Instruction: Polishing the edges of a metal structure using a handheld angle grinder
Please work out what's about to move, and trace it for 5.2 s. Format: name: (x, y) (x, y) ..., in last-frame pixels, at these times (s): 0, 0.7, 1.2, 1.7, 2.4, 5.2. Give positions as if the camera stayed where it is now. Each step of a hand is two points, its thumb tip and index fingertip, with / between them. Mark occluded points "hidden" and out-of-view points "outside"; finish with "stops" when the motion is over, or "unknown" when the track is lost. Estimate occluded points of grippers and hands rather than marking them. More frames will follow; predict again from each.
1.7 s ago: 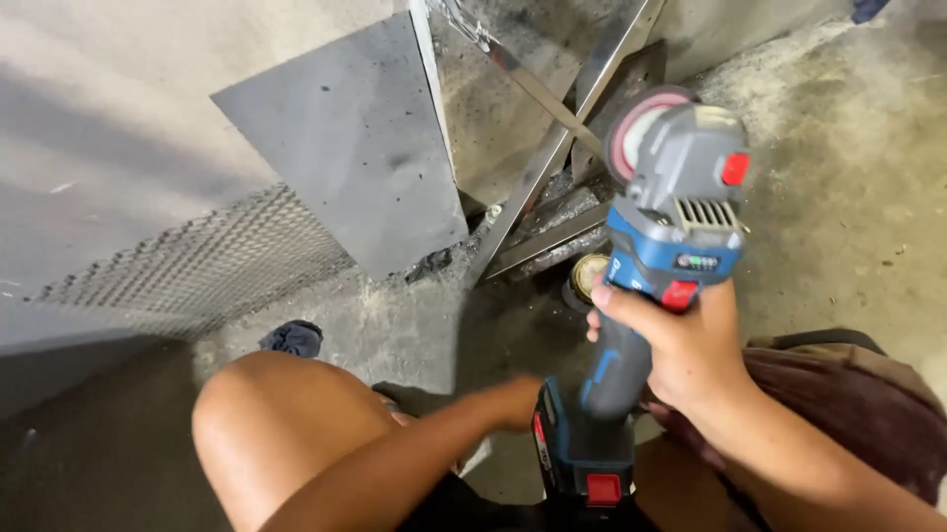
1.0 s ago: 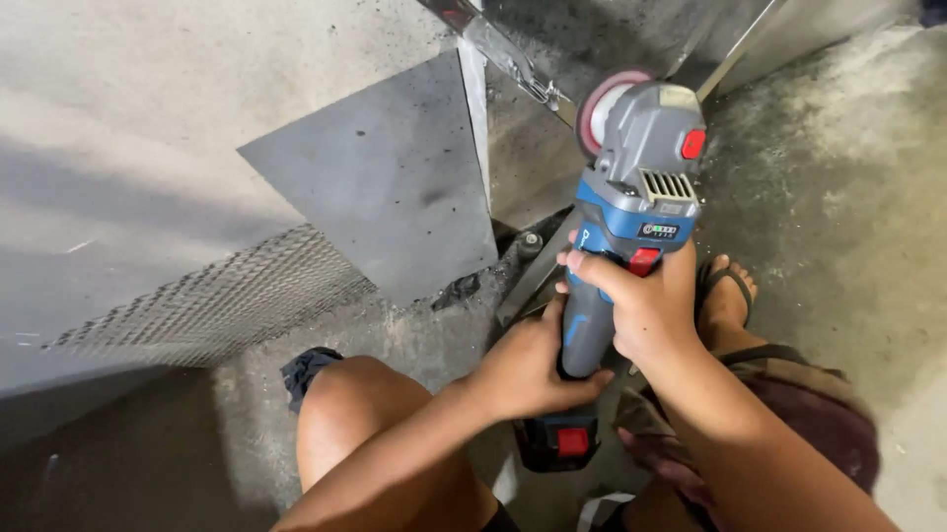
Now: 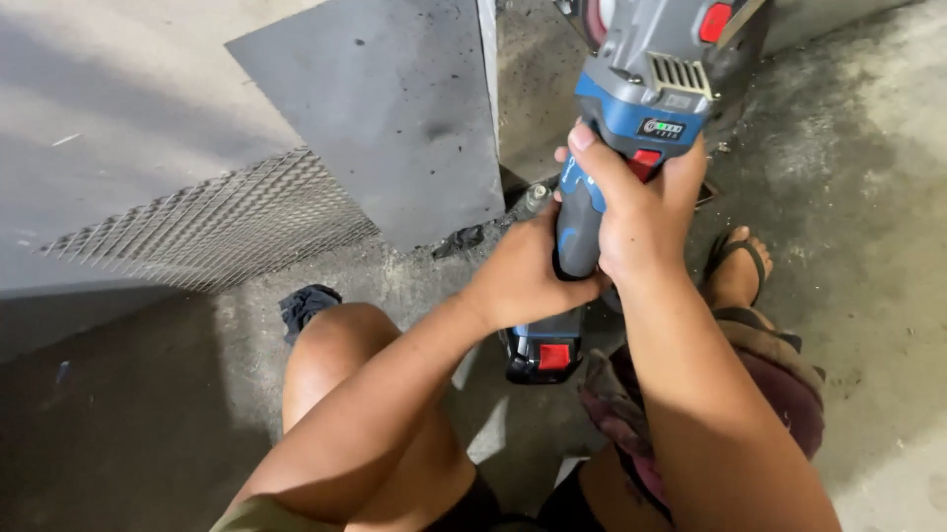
blue and grey cordless angle grinder: (610, 174) (604, 177) (578, 172) (573, 170) (563, 165) (562, 165)
left hand: (612, 289)/(577, 228) (596, 282)/(578, 237) (570, 268)/(560, 212) (565, 273)/(556, 227) (569, 256)/(552, 229) unknown
right hand: (579, 128)/(639, 105) (575, 152)/(631, 110) (544, 143)/(595, 98) (542, 144)/(590, 100) (520, 128)/(579, 100) (525, 129)/(575, 88)

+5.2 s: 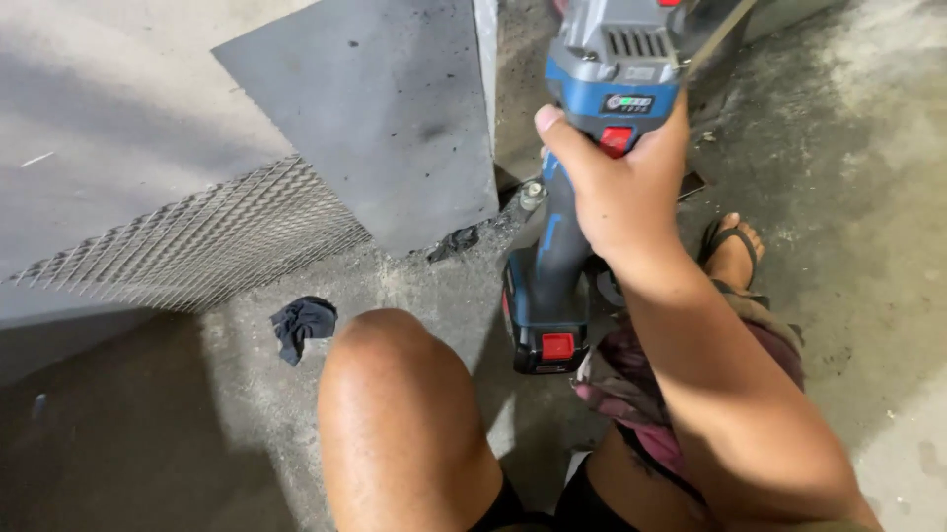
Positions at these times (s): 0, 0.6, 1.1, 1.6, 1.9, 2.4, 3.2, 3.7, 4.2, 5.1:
blue and grey cordless angle grinder: (595, 155) (589, 152) (588, 147) (594, 148) (597, 157) (601, 143) (575, 156) (559, 150) (559, 142) (560, 136)
right hand: (555, 123)/(603, 77) (549, 124)/(596, 77) (549, 123)/(594, 70) (551, 130)/(594, 75) (559, 141)/(598, 80) (558, 122)/(611, 53) (525, 137)/(580, 76) (511, 129)/(566, 65) (512, 119)/(567, 63) (512, 114)/(567, 51)

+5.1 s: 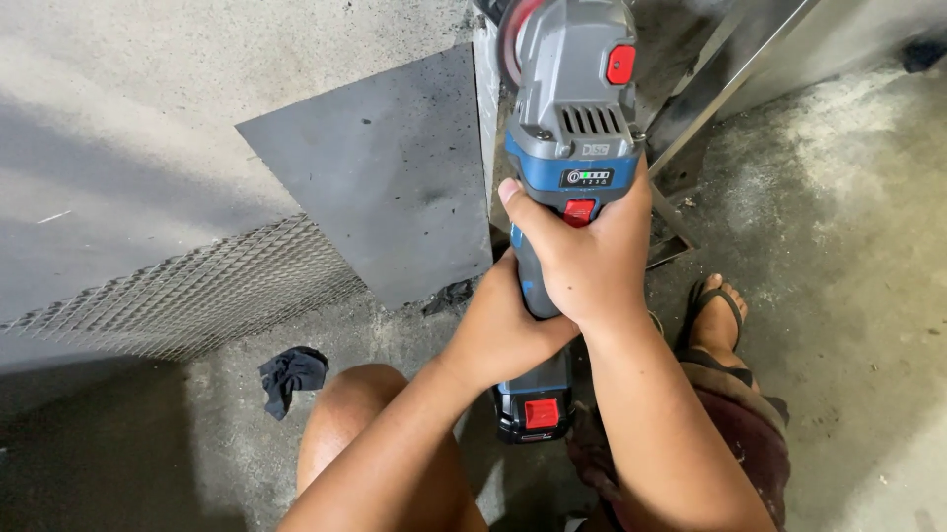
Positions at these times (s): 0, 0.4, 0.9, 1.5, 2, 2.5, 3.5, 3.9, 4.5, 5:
blue and grey cordless angle grinder: (559, 210) (553, 204) (563, 201) (567, 222) (584, 232) (578, 227) (570, 234) (573, 237) (575, 238) (579, 245)
left hand: (577, 319)/(554, 267) (565, 311)/(544, 264) (566, 318)/(555, 268) (564, 330)/(558, 280) (595, 329)/(565, 295) (594, 321)/(565, 283) (574, 325)/(557, 293) (581, 328)/(562, 297) (582, 326)/(565, 297) (588, 335)/(568, 306)
right hand: (519, 193)/(565, 145) (512, 186)/(555, 143) (526, 179)/(562, 141) (535, 193)/(574, 159) (557, 186)/(598, 177) (541, 189)/(588, 175) (525, 200)/(583, 179) (533, 200)/(587, 182) (533, 205)/(587, 183) (536, 214)/(588, 195)

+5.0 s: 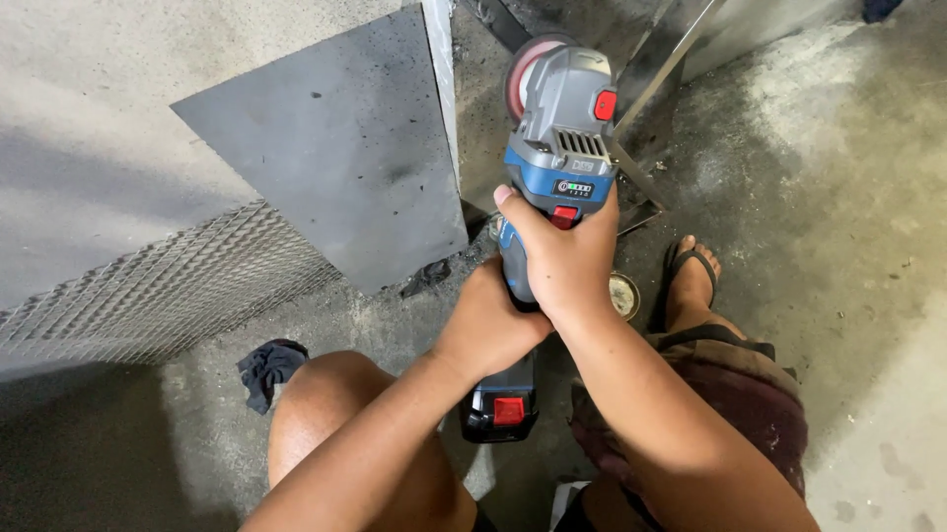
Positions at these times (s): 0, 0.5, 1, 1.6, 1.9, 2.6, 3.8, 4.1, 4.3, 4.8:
blue and grey cordless angle grinder: (542, 222) (532, 218) (540, 225) (532, 216) (520, 215) (531, 216) (502, 212) (496, 199) (501, 196) (500, 182)
left hand: (556, 313)/(536, 285) (555, 310)/(536, 282) (555, 312)/(536, 283) (545, 304)/(527, 274) (531, 304)/(515, 269) (538, 305)/(524, 271) (541, 284)/(513, 270) (530, 286)/(512, 266) (520, 291)/(503, 256) (522, 282)/(502, 237)
right hand: (495, 192)/(547, 169) (484, 190)/(537, 161) (498, 191)/(547, 172) (484, 181)/(538, 161) (479, 179)/(532, 160) (486, 181)/(543, 163) (441, 195)/(509, 144) (441, 186)/(497, 128) (451, 177)/(497, 132) (444, 162)/(492, 116)

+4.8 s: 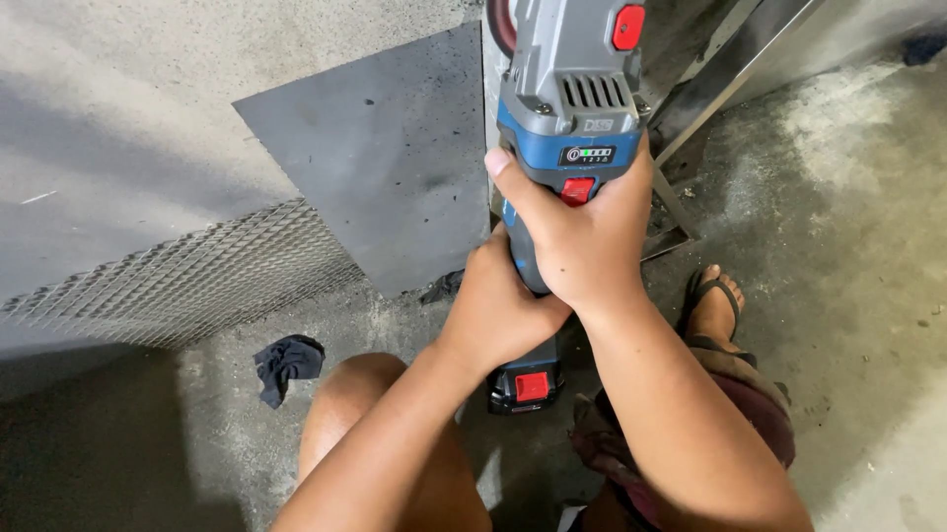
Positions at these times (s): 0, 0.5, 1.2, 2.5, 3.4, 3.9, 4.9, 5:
blue and grey cordless angle grinder: (556, 189) (567, 206) (553, 202) (576, 227) (578, 235) (599, 225) (594, 210) (592, 203)
left hand: (565, 290)/(547, 244) (569, 305)/(551, 267) (567, 296)/(547, 261) (574, 311)/(554, 277) (575, 319)/(557, 279) (584, 320)/(561, 278) (609, 318)/(572, 278) (600, 319)/(576, 271)
right hand: (508, 166)/(561, 125) (533, 174)/(580, 145) (507, 178)/(557, 136) (545, 186)/(593, 176) (551, 192)/(600, 183) (577, 176)/(615, 172) (552, 163)/(593, 146) (549, 168)/(591, 140)

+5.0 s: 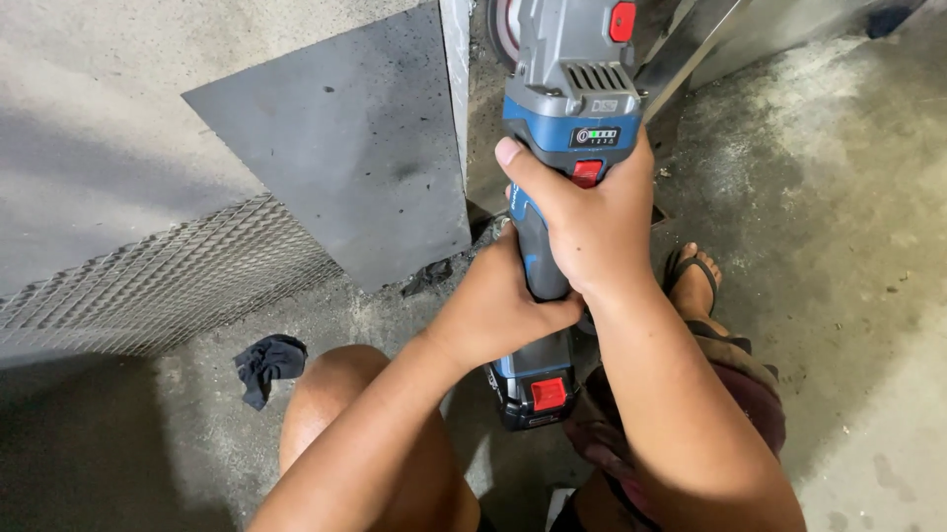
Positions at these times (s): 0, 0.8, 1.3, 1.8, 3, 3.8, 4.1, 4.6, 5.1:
blue and grey cordless angle grinder: (559, 186) (584, 191) (573, 182) (576, 181) (628, 208) (600, 200) (563, 205) (552, 205) (551, 208)
left hand: (575, 302)/(550, 256) (581, 316)/(579, 275) (575, 305)/(571, 270) (557, 288)/(579, 258) (602, 248)/(620, 260) (586, 269)/(584, 281) (570, 312)/(551, 271) (568, 296)/(537, 258) (554, 293)/(532, 256)
right hand: (513, 152)/(554, 122) (551, 142)/(566, 118) (537, 111)/(547, 86) (554, 77)/(552, 66) (692, 18)/(618, 59) (624, 126)/(608, 108) (557, 149)/(582, 128) (556, 142)/(565, 138) (573, 140)/(567, 146)

